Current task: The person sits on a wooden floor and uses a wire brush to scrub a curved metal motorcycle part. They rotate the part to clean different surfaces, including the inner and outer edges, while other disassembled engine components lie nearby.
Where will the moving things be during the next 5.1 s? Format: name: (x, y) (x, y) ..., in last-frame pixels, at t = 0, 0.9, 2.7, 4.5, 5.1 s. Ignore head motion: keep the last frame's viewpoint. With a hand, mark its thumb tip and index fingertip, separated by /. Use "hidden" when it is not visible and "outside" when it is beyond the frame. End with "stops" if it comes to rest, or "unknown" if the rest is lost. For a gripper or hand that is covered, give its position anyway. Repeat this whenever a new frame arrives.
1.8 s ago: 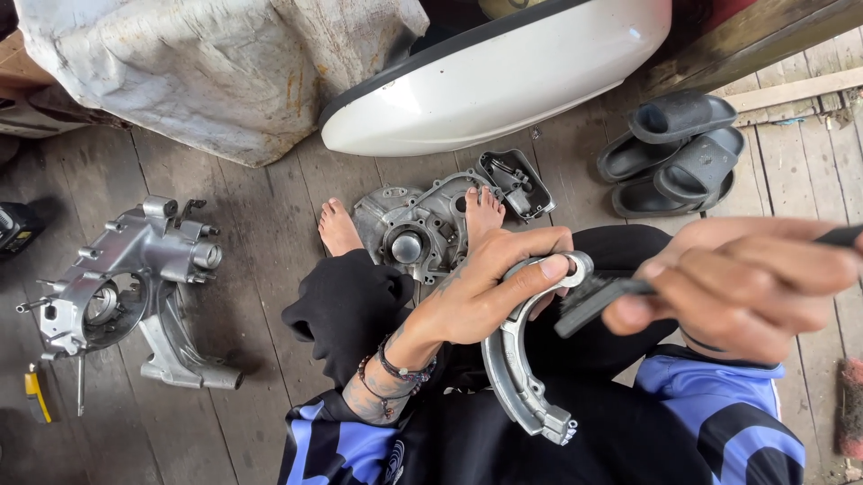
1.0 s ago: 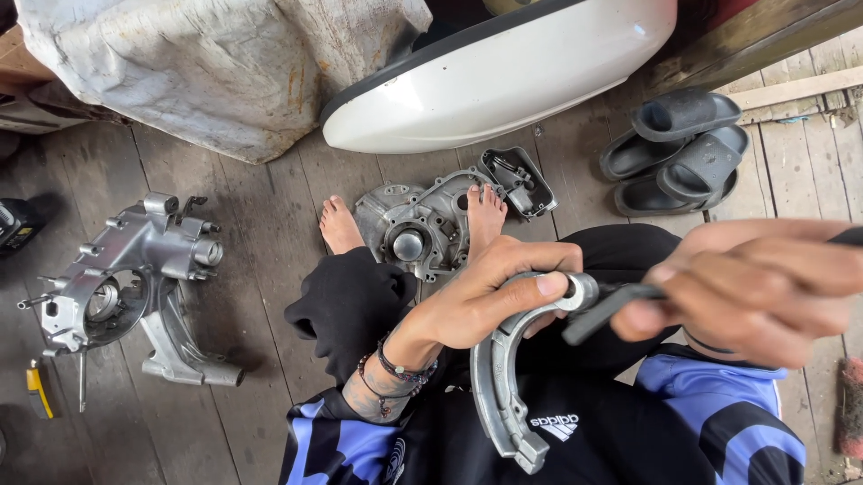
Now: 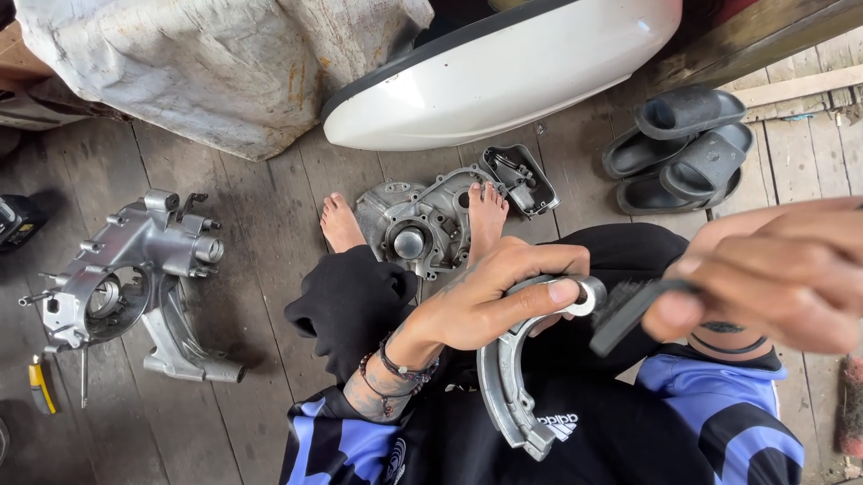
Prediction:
curved metal brake shoe: (500, 361) (515, 354) (536, 282) (498, 213) (493, 194)
dark grey wire brush: (674, 288) (663, 283) hidden (836, 236) (575, 216)
left hand: (577, 286)/(553, 310) (571, 259)/(559, 297) (535, 253)/(562, 257) (506, 215)/(519, 182) (478, 200)/(505, 192)
right hand: (674, 298)/(689, 263) (641, 309)/(678, 269) outside (749, 240)/(734, 207) (559, 238)/(563, 240)

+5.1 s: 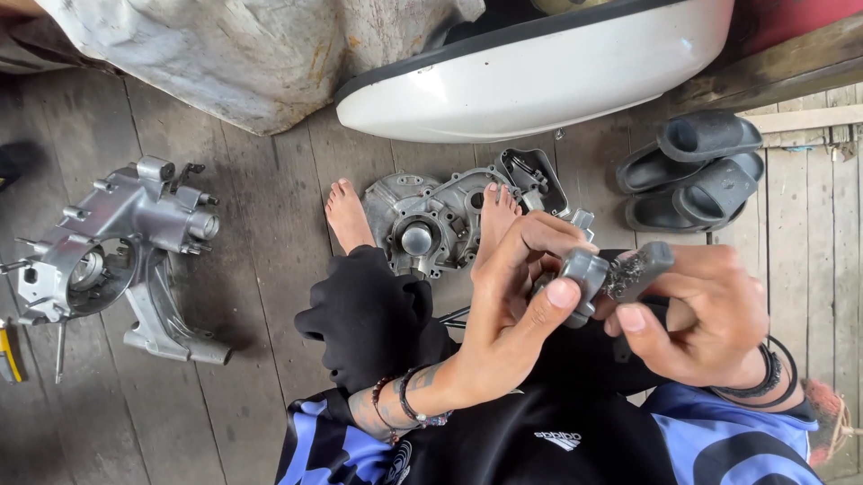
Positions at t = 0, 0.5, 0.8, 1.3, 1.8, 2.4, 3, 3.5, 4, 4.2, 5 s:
curved metal brake shoe: (577, 269) (586, 271) (590, 274) (579, 264) (581, 262) (588, 269) (596, 278) (591, 271) (587, 263) (586, 261) (599, 274)
dark grey wire brush: (636, 280) (637, 298) (632, 305) (604, 303) (601, 303) (628, 298) (642, 310) (625, 311) (605, 307) (625, 290) (615, 306)
left hand: (569, 283)/(582, 262) (585, 287)/(589, 269) (589, 285)/(592, 268) (571, 275)/(582, 260) (575, 266)/(584, 259) (584, 278)/(590, 266) (586, 288)/(594, 269) (594, 285)/(593, 268) (582, 265)/(585, 267) (585, 269)/(586, 261) (585, 270)/(600, 269)
right hand: (621, 305)/(616, 299) (627, 320)/(683, 262) (629, 320)/(683, 267) (608, 323)/(650, 242) (603, 322)/(638, 243) (626, 311)/(672, 238) (635, 326)/(690, 253) (619, 326)/(668, 274) (594, 320)/(616, 276) (621, 297)/(657, 245) (605, 325)/(627, 282)

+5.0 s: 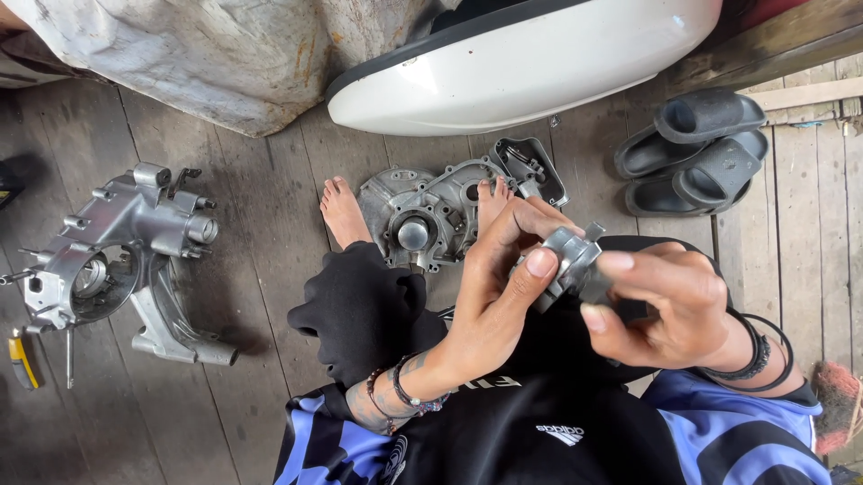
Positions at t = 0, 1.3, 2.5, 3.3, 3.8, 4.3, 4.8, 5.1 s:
curved metal brake shoe: (566, 256) (523, 240) (649, 263) (648, 272) (628, 241) (617, 241) (600, 243) (595, 242)
dark grey wire brush: (596, 290) (566, 282) (828, 170) (801, 193) (697, 210) (671, 217) (661, 233) (651, 239)
left hand: (547, 252)/(571, 251) (487, 223)/(522, 230) (511, 236)/(580, 213) (610, 275)/(611, 262) (626, 291)/(593, 277) (623, 278)/(610, 263) (611, 263)/(600, 256) (611, 258)/(599, 244)
right hand: (588, 309)/(606, 265) (553, 298)/(565, 269) (759, 205)/(740, 195) (712, 215)/(692, 181) (649, 272)/(630, 177) (657, 255)/(611, 186) (636, 277)/(598, 204) (637, 279)/(594, 204)

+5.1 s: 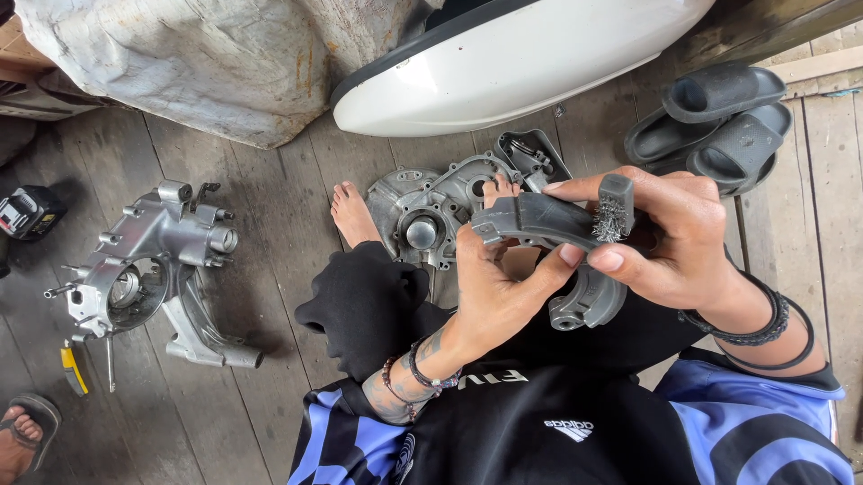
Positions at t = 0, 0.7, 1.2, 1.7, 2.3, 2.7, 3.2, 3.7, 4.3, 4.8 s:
curved metal brake shoe: (564, 225) (516, 228) (533, 254) (537, 251) (540, 254) (543, 255) (541, 258) (545, 261) (556, 265) (555, 260)
dark grey wire brush: (618, 218) (645, 186) (630, 258) (612, 263) (624, 254) (641, 229) (648, 226) (649, 233) (657, 240) (663, 223)
left hand: (577, 240)/(569, 227) (477, 212)/(548, 230) (514, 254)/(520, 273) (544, 265)/(533, 263) (546, 279)/(535, 263) (548, 275)/(531, 268) (547, 286)/(531, 273) (549, 286)/(562, 255) stops
right hand: (602, 259)/(564, 189) (663, 210)/(634, 170) (651, 275)/(632, 236) (602, 336)/(610, 248) (596, 344)/(613, 253) (601, 330)/(617, 240) (603, 333)/(619, 240) (610, 331)/(629, 243) (611, 340)/(632, 242) (621, 324)/(642, 225)

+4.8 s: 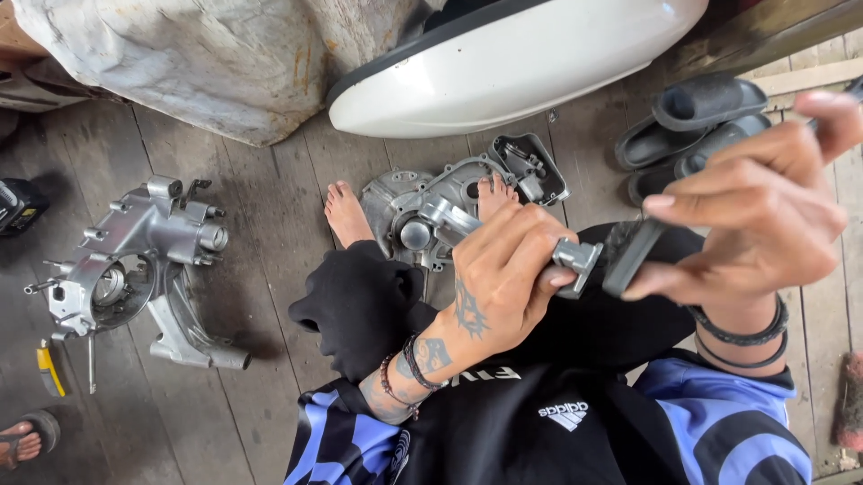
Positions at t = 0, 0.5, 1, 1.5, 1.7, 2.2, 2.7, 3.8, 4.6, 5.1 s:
curved metal brake shoe: (560, 252) (557, 247) (559, 248) (572, 252) (584, 265) (565, 251) (570, 239) (564, 285) (538, 242) (530, 230)
dark grey wire brush: (661, 218) (651, 232) (636, 253) (656, 244) (669, 245) (683, 224) (675, 253) (701, 231) (661, 221) (596, 284)
left hand: (563, 273)/(566, 252) (563, 268)/(568, 244) (564, 270)/(567, 246) (576, 271)/(567, 249) (587, 283)/(572, 255) (565, 262)/(572, 244) (573, 251)/(563, 237) (591, 268)/(608, 245) (564, 250)/(574, 211) (509, 244)/(542, 190)
right hand: (620, 317)/(641, 220) (612, 321)/(637, 226) (602, 340)/(621, 253) (629, 323)/(649, 222) (644, 325)/(662, 223) (679, 290)/(690, 196) (577, 272)/(601, 202) (613, 270)/(639, 169) (655, 238)/(638, 197) (548, 268)/(566, 234)

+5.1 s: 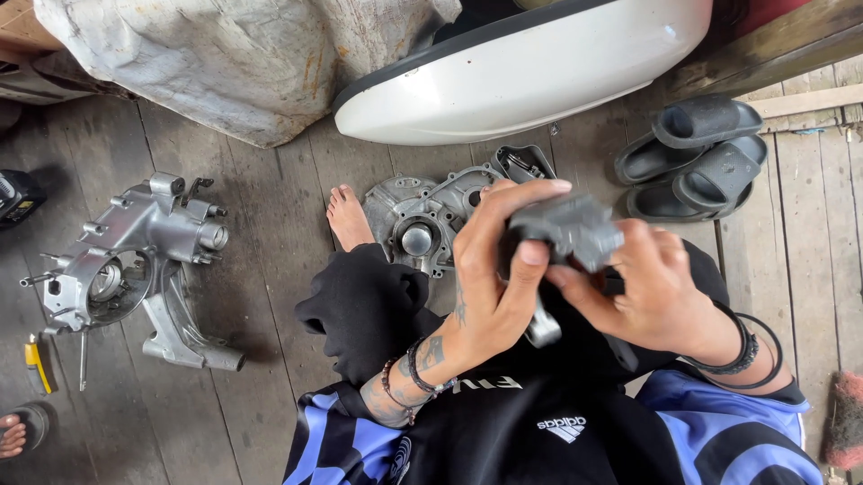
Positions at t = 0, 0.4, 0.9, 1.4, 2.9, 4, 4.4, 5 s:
curved metal brake shoe: (550, 232) (533, 245) (528, 235) (508, 226) (545, 195) (501, 216) stops
dark grey wire brush: (604, 290) (605, 291) (562, 284) (609, 243) (619, 218) (571, 244) (620, 232) (637, 196)
left hand: (533, 244)/(561, 194) (498, 233)/(565, 205) (495, 246)/(538, 199) (496, 196)/(533, 151) (537, 223)/(541, 165) (463, 233)/(490, 205) (453, 221)/(482, 221) (422, 222)/(466, 219)
right hand: (557, 272)/(576, 240) (551, 276)/(562, 275) (556, 308)/(552, 267) (584, 241)/(581, 203) (576, 224)/(601, 210) (545, 251)/(568, 241) (571, 225)/(595, 220) (601, 196)/(620, 186)

